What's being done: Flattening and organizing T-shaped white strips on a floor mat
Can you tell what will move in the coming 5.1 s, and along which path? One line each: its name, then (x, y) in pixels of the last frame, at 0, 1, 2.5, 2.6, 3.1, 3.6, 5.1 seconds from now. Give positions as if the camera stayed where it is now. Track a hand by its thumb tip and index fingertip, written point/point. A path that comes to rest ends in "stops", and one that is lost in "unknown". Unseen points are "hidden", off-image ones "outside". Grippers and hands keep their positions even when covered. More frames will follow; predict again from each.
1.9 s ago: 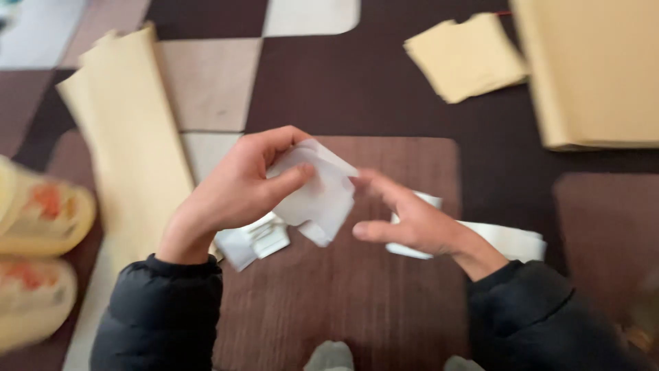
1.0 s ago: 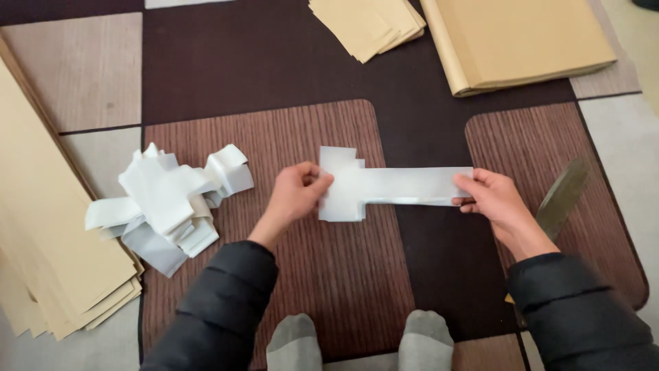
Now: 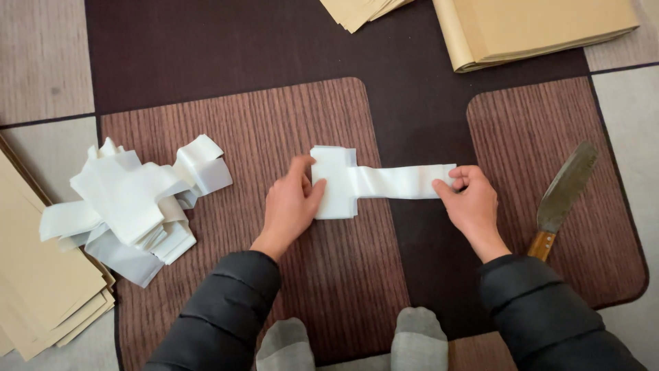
white T-shaped strip: (373, 182) (357, 206) (357, 206) (357, 206) hidden hidden hidden
white T-shaped strip: hidden hidden (247, 181) (271, 175) (374, 180) stops
left hand: (320, 186)/(312, 166) (105, 170)/(73, 183) (178, 145)/(183, 147) (200, 151)/(204, 154) (310, 171)/(307, 147) (316, 179)/(315, 151) (308, 186)/(301, 164)
right hand: (438, 183)/(453, 178) (418, 143)/(419, 143) (375, 182)/(371, 183) (395, 166)/(393, 167) (461, 165)/(460, 167) (446, 174)/(449, 176) (466, 157)/(464, 163)

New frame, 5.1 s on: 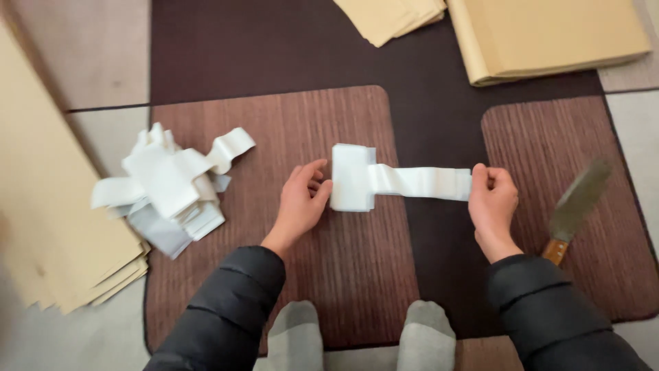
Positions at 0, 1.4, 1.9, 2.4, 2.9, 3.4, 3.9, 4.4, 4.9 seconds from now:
white T-shaped strip: (389, 180) (378, 199) (378, 199) (378, 199) (378, 199) (378, 199) (378, 199) hidden hidden
white T-shaped strip: hidden (87, 161) (249, 208) (331, 226) (318, 235) (315, 295) (344, 226) (363, 190) (392, 180)
loose pile of white strips: (167, 189) (167, 189) (167, 189) (158, 191) (172, 221) (167, 210) stops
left hand: (328, 184)/(323, 164) (85, 159)/(79, 152) (234, 186)/(227, 169) (185, 199)/(155, 182) (224, 292)/(192, 255) (291, 268)/(305, 206) (300, 222)/(308, 220) (307, 196)/(306, 194) (340, 182)/(333, 182)
right hand: (480, 168)/(478, 174) (336, 184)/(336, 168) (310, 219)/(309, 215) (329, 210)/(332, 217) (325, 230)/(318, 235) (329, 282)/(302, 268) (389, 235)/(364, 215) (440, 189)/(439, 184) (463, 182)/(470, 178)

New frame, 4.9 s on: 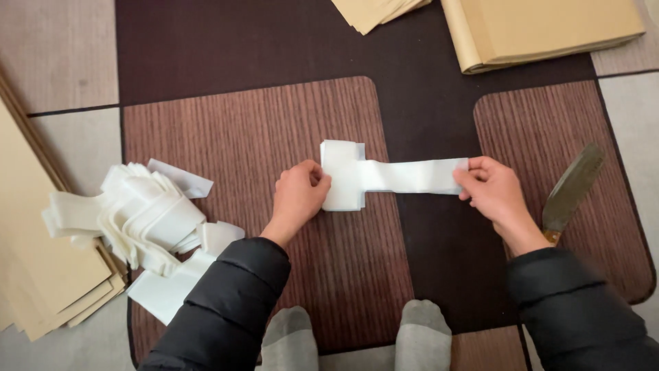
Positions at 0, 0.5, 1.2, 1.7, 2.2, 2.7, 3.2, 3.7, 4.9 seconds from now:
white T-shaped strip: (383, 176) (381, 176) (381, 175) (372, 188) (372, 188) (372, 188) (372, 188) (372, 188) hidden
white T-shaped strip: hidden hidden hidden hidden (197, 270) (158, 288) (253, 241) (353, 162) (381, 175)
left hand: (328, 179)/(322, 180) (335, 189)/(335, 175) (327, 189)/(332, 167) (241, 209)/(239, 202) (174, 289)/(143, 291) (146, 296)/(131, 285) (216, 219)/(225, 202) (277, 155)/(288, 150) (335, 174)/(329, 150)
right hand: (456, 174)/(463, 169) (449, 179)/(455, 176) (454, 176)/(469, 175) (423, 155)/(423, 158) (358, 187)/(358, 193) (292, 238)/(289, 202) (298, 257)/(280, 251) (432, 149)/(431, 152) (444, 176)/(461, 176)

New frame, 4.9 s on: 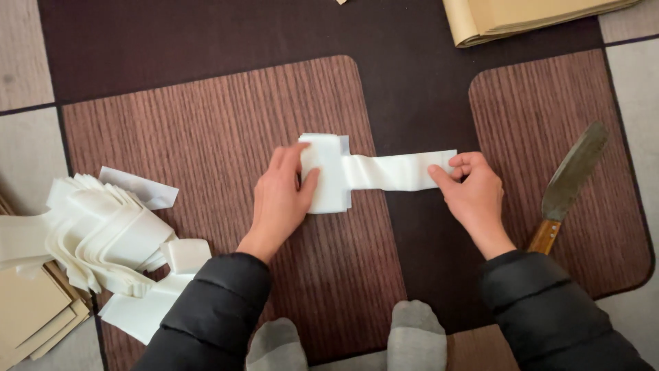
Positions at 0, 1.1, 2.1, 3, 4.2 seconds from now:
white T-shaped strip: (165, 294) (165, 294) (151, 297) (209, 244) (369, 170)
left hand: (315, 175)/(306, 148) (247, 224)/(245, 206) (105, 308)/(97, 296) (106, 243)/(112, 256) (323, 169)/(306, 135)
right hand: (435, 169)/(453, 167) (357, 187)/(357, 179) (280, 244)/(277, 236) (325, 232)/(318, 245) (443, 167)/(451, 167)

